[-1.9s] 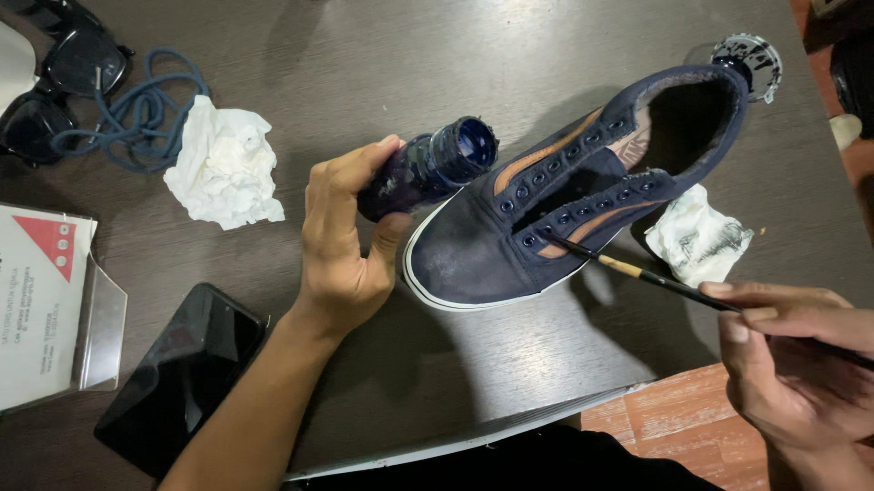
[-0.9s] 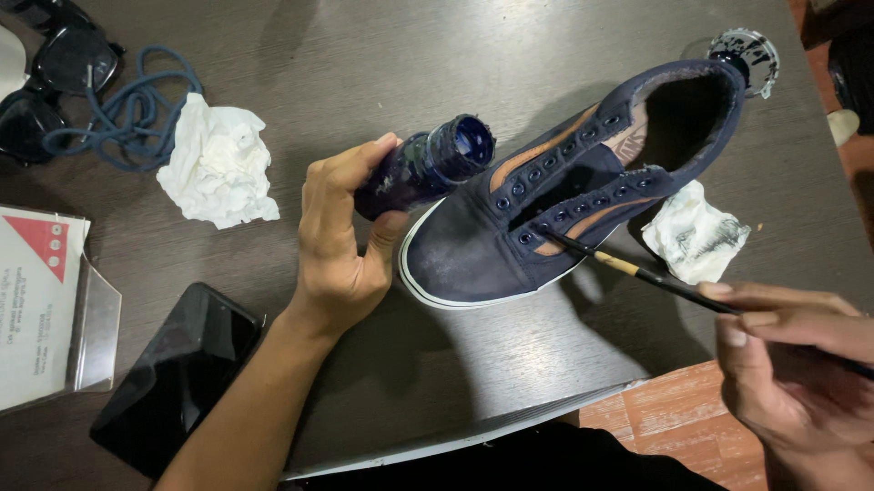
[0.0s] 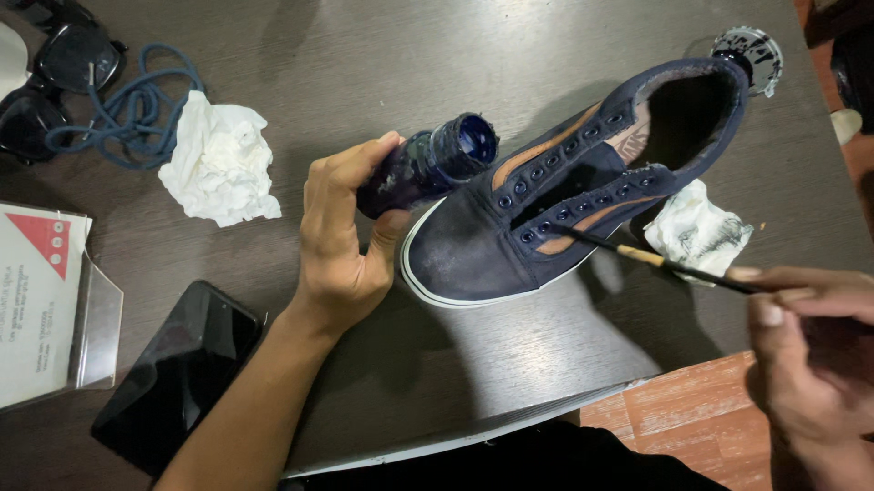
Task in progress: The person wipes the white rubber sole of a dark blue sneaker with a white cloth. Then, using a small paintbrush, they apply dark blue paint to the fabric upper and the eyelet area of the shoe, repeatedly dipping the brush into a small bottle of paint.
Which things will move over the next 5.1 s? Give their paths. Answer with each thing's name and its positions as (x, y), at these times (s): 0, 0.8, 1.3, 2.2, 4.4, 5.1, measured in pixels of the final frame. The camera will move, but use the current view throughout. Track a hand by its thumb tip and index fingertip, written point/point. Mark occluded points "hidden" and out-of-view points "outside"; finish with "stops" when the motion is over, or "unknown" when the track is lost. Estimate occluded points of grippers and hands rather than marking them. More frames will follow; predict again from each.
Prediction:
small bottle of dark blue paint: (426, 166) (427, 166) (425, 165) (415, 162) (381, 138) (401, 197)
small black paintbrush: (699, 274) (688, 289) (691, 283) (716, 278) (803, 194) hidden
left hand: (402, 212)/(391, 147) (403, 211)/(389, 146) (401, 211)/(389, 147) (398, 207)/(367, 135) (389, 160)/(356, 102) (401, 190)/(380, 149)
right hand: (760, 305)/(785, 315) (733, 318)/(742, 327) (741, 314)/(752, 325) (759, 304)/(776, 318) (800, 245)/(796, 250) unknown

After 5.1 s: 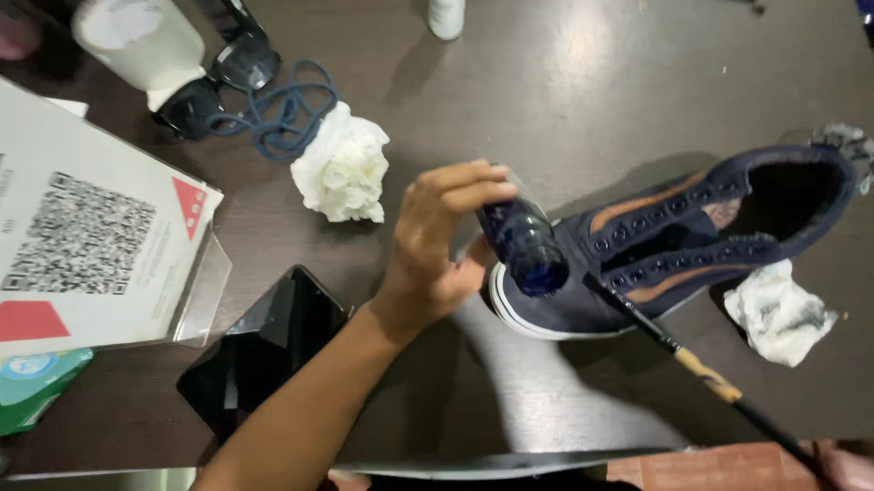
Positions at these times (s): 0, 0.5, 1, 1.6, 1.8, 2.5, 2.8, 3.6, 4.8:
small bottle of dark blue paint: (520, 239) (538, 254) (548, 262) (544, 256) (546, 256) (479, 204) (451, 198) stops
small black paintbrush: hidden hidden (611, 405) (734, 349) (746, 338) outside outside (873, 345) outside
left hand: (519, 232)/(514, 194) (499, 221)/(526, 212) (526, 240)/(546, 232) (519, 235)/(539, 223) (516, 233)/(537, 221) (497, 223)/(481, 172) (481, 228)/(451, 173) (480, 233)/(449, 178) (486, 233)/(454, 172)

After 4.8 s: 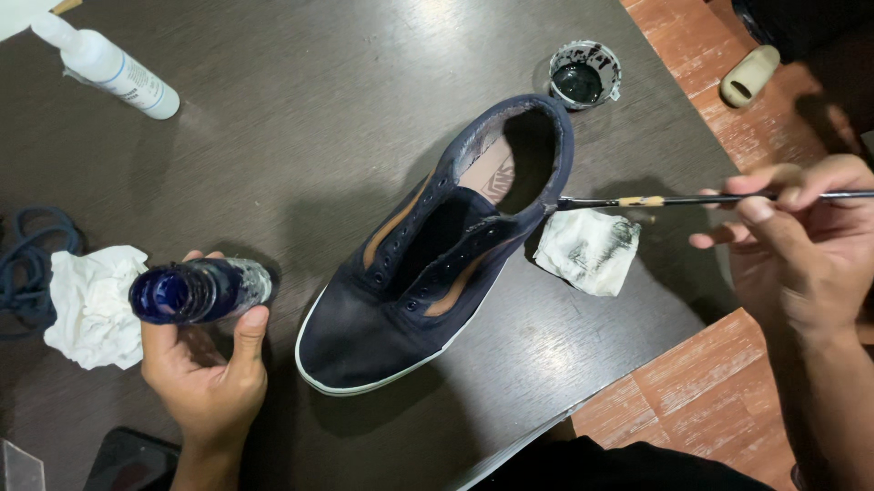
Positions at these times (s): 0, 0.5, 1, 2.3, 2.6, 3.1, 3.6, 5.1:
small black paintbrush: (699, 199) (702, 215) (695, 199) (710, 196) (720, 183) (704, 209) (722, 186) (692, 236)
right hand: (751, 208)/(789, 203) (760, 223)/(798, 217) (750, 206)/(793, 202) (768, 208)/(806, 208) (776, 198)/(817, 199) (759, 213)/(796, 217) (764, 197)/(806, 204) (745, 251)/(780, 254)

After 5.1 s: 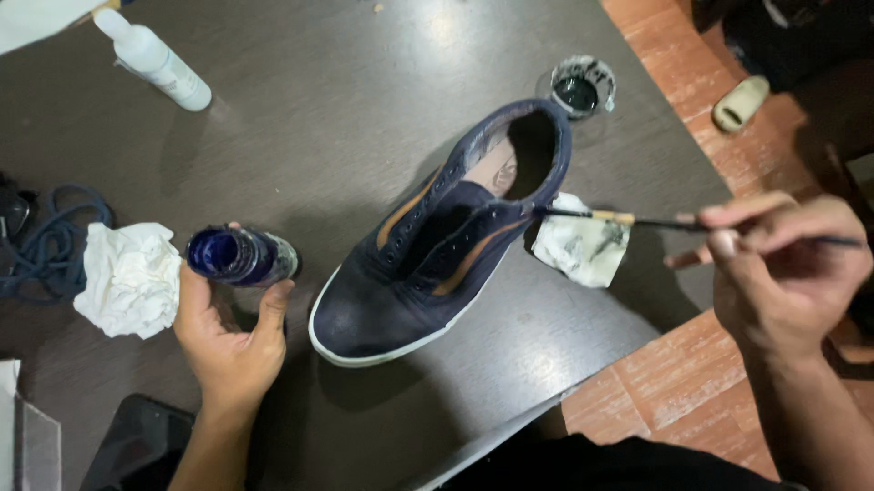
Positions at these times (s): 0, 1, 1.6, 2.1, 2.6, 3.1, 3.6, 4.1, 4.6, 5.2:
small bottle of dark blue paint: (243, 256) (246, 255) (248, 257) (249, 258) (251, 261) (256, 259) (261, 261) stops
small black paintbrush: (676, 225) (680, 211) (694, 204) (699, 211) (724, 170) (663, 237) (679, 224) (686, 233) (681, 231) (679, 240)
left hand: (285, 275)/(232, 232) (288, 275)/(233, 230) (293, 277)/(242, 233) (294, 278)/(245, 236) (295, 283)/(251, 256) (299, 287)/(245, 259) (301, 289)/(247, 260) stops
right hand: (722, 238)/(752, 240) (722, 224)/(755, 228) (735, 218)/(770, 225) (737, 215)/(772, 222) (761, 185)/(796, 195) (696, 258)/(731, 274) (723, 242)/(762, 260) (734, 251)/(769, 268) (727, 258)/(764, 276) (727, 264)/(764, 286)

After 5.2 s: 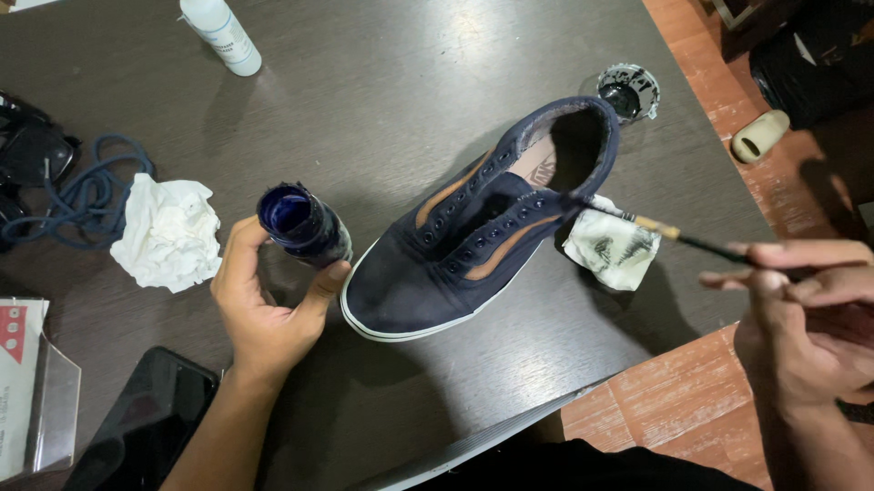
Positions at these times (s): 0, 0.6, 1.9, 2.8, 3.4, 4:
small bottle of dark blue paint: (306, 226) (303, 223) (309, 226) (303, 225) (274, 239) (257, 276)
small black paintbrush: (713, 248) (718, 229) (687, 245) (736, 212) (826, 125) (628, 162)
left hand: (344, 260)/(294, 224) (340, 258)/(292, 221) (341, 257)/(291, 223) (338, 255)/(290, 224) (325, 267)/(260, 214) (321, 299)/(245, 252)
right hand: (760, 275)/(796, 299) (760, 257)/(794, 281) (741, 253)/(782, 268) (776, 221)/(809, 229) outside/(849, 129) (591, 211)/(581, 130)

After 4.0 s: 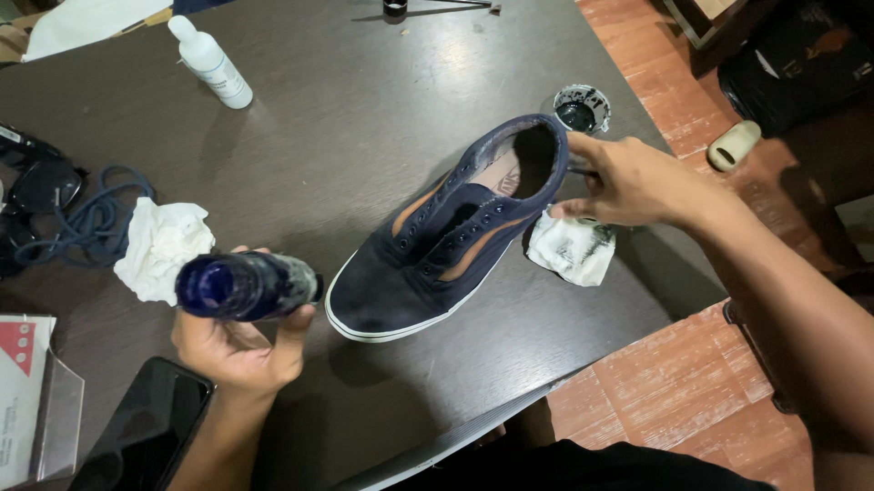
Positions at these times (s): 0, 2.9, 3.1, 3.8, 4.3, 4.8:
small bottle of dark blue paint: (250, 285) (482, 345) (482, 342) (479, 340) (488, 359) (487, 354)
small black paintbrush: (587, 172) (567, 415) (571, 406) (682, 321) (676, 264) (625, 254)
dark blue sneaker: (449, 233) (392, 231) stops
left hand: (308, 305)/(239, 265) (448, 323)/(471, 316) (444, 322)/(468, 313) (455, 336)/(462, 306) (472, 370)/(480, 324) (474, 375)/(478, 320)
right hand: (557, 218)/(545, 145) (613, 486)/(566, 461) (614, 480)/(595, 464) (733, 306)/(754, 297) (723, 266)/(750, 254) (654, 268)/(684, 265)

